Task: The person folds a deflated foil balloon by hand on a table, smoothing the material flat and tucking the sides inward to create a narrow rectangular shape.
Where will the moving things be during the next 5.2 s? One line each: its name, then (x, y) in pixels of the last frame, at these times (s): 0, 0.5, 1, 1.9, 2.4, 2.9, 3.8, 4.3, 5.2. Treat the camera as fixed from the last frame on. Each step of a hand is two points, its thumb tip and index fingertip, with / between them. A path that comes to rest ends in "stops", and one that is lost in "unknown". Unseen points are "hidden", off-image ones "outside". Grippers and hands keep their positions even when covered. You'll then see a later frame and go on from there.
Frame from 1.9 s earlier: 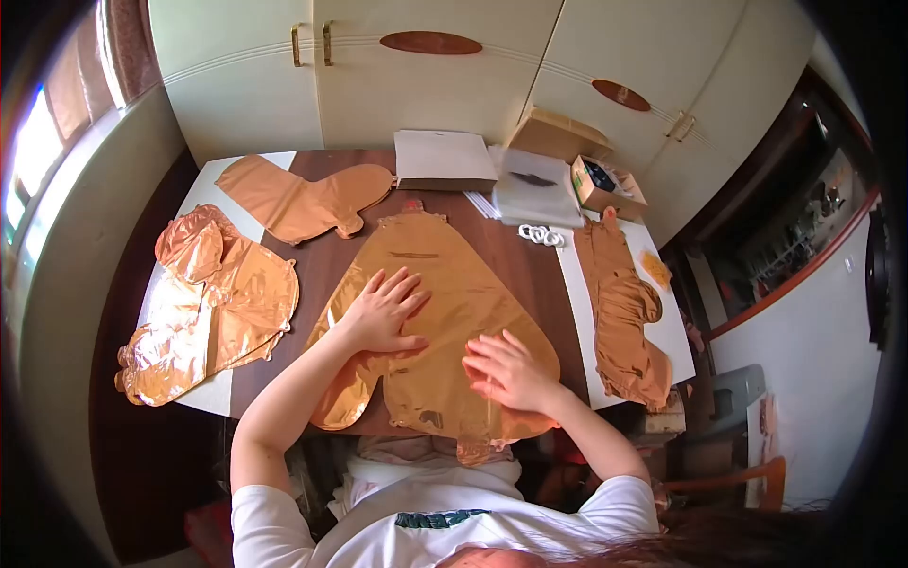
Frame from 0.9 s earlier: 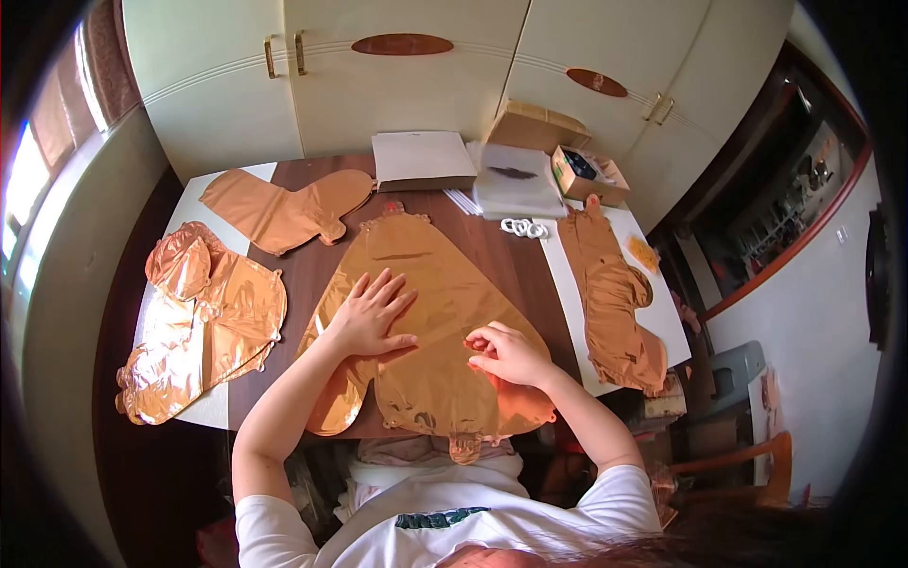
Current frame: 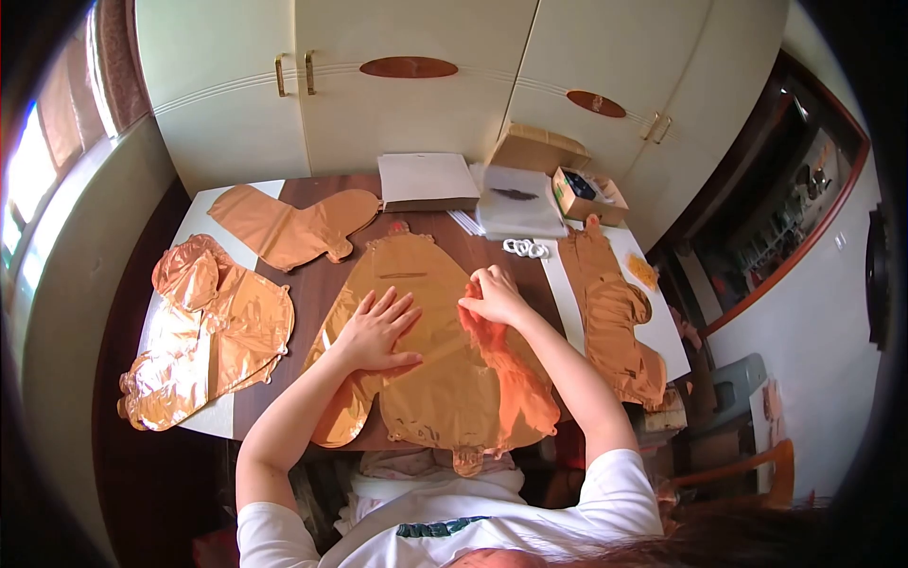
right hand: (462, 301)/(475, 290) (469, 290)/(476, 282) (470, 329)/(468, 309) (466, 299)/(481, 284) (453, 331)/(462, 326) (438, 342)/(442, 337) (453, 338)/(447, 293) (455, 351)/(447, 291) (456, 349)/(446, 286)

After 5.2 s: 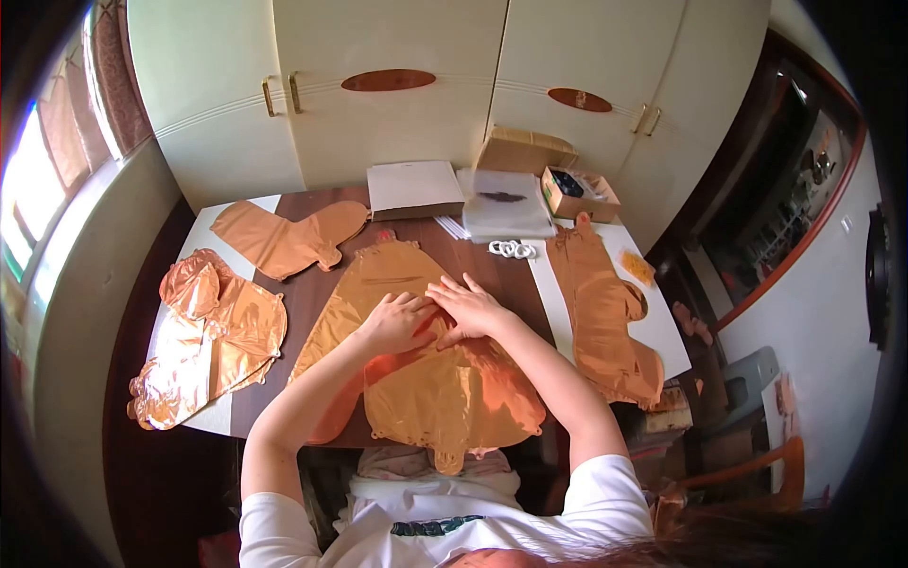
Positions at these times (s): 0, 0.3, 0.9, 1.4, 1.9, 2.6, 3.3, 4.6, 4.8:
left hand: (431, 337)/(435, 307) (433, 343)/(437, 302) (430, 343)/(434, 303) (431, 359)/(434, 301) unknown
right hand: (441, 351)/(431, 290) (441, 352)/(430, 287) (459, 425)/(456, 380) (515, 440)/(511, 417) (503, 402)/(518, 393) (465, 381)/(459, 369) (534, 434)/(550, 382) (473, 354)/(468, 334) (476, 345)/(470, 322)

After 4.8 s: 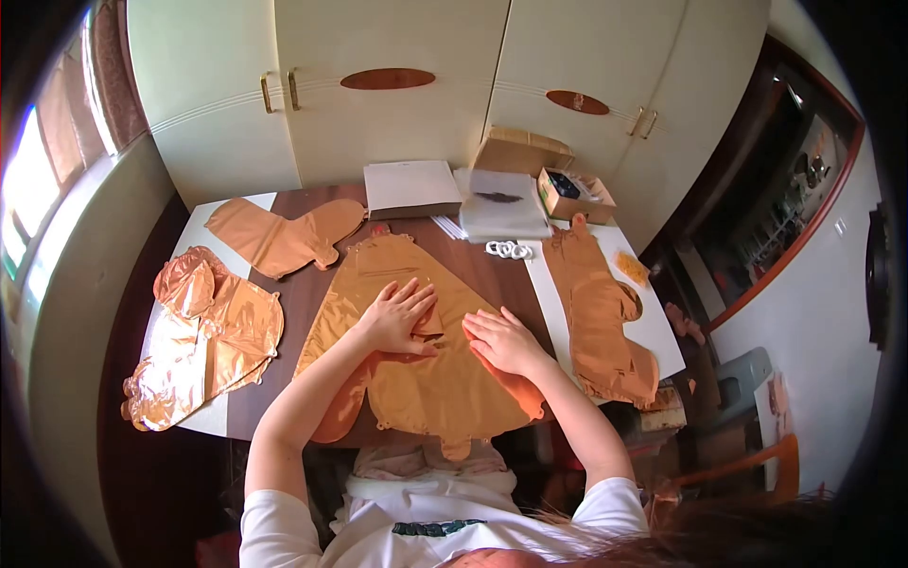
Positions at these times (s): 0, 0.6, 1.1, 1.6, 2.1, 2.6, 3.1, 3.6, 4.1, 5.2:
right hand: (474, 344)/(468, 322) (477, 340)/(473, 316) (450, 355)/(442, 340) (450, 355)/(444, 342) (452, 356)/(443, 341) (452, 354)/(443, 339) (453, 355)/(444, 340) (453, 356)/(443, 341) (454, 355)/(442, 339) (522, 396)/(544, 386)

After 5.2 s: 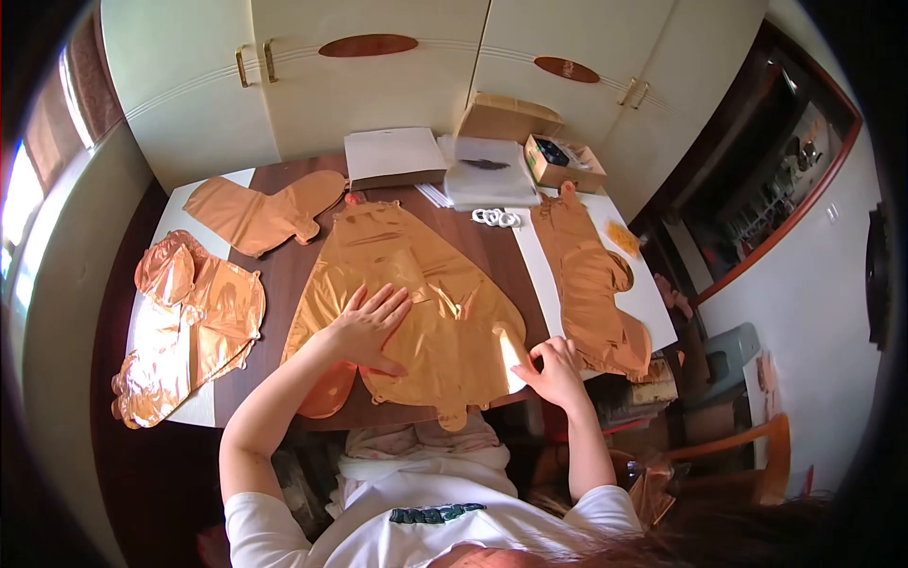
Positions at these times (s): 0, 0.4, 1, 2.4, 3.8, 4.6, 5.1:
right hand: (514, 370)/(536, 359) (506, 376)/(527, 343) (418, 400)/(419, 395) (408, 409)/(405, 400) (447, 378)/(442, 342) (461, 409)/(441, 329) (443, 353)/(440, 334)

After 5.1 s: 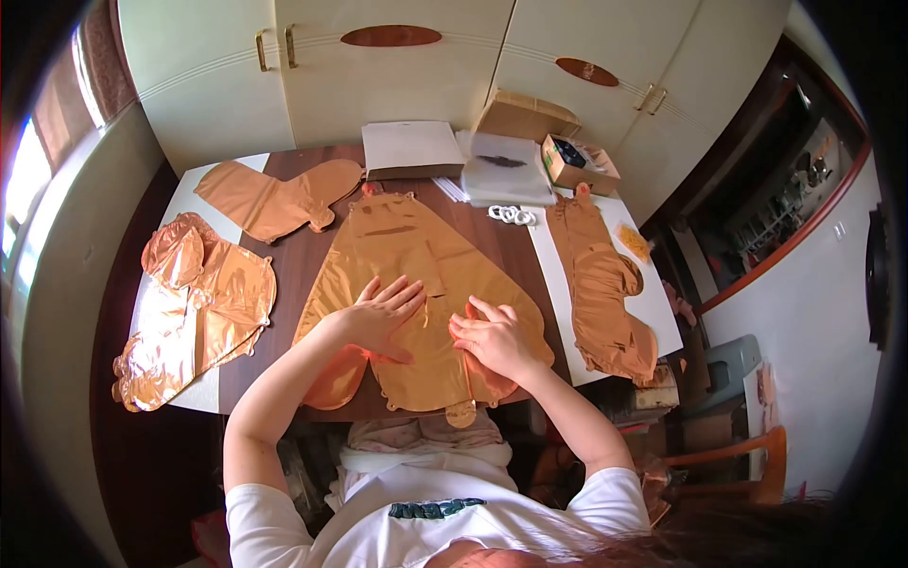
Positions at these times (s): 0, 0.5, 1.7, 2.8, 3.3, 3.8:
right hand: (455, 348)/(453, 328) (464, 382)/(455, 326) (473, 401)/(458, 326) (468, 386)/(456, 330) (474, 405)/(460, 326) (500, 367)/(518, 364)

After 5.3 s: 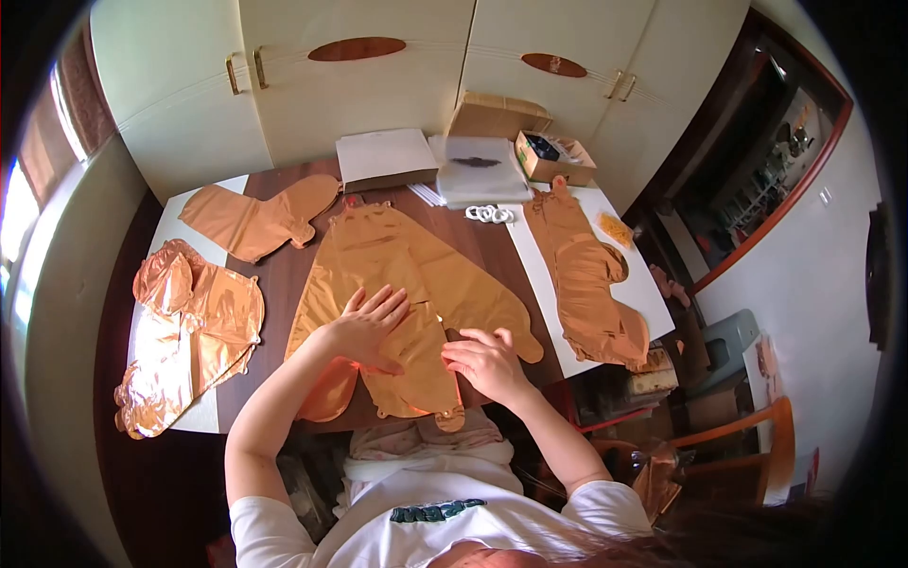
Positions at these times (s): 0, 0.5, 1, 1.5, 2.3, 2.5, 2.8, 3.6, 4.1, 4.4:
right hand: (450, 368)/(448, 356) (458, 393)/(445, 340) (464, 407)/(444, 335) (457, 383)/(450, 318) unknown

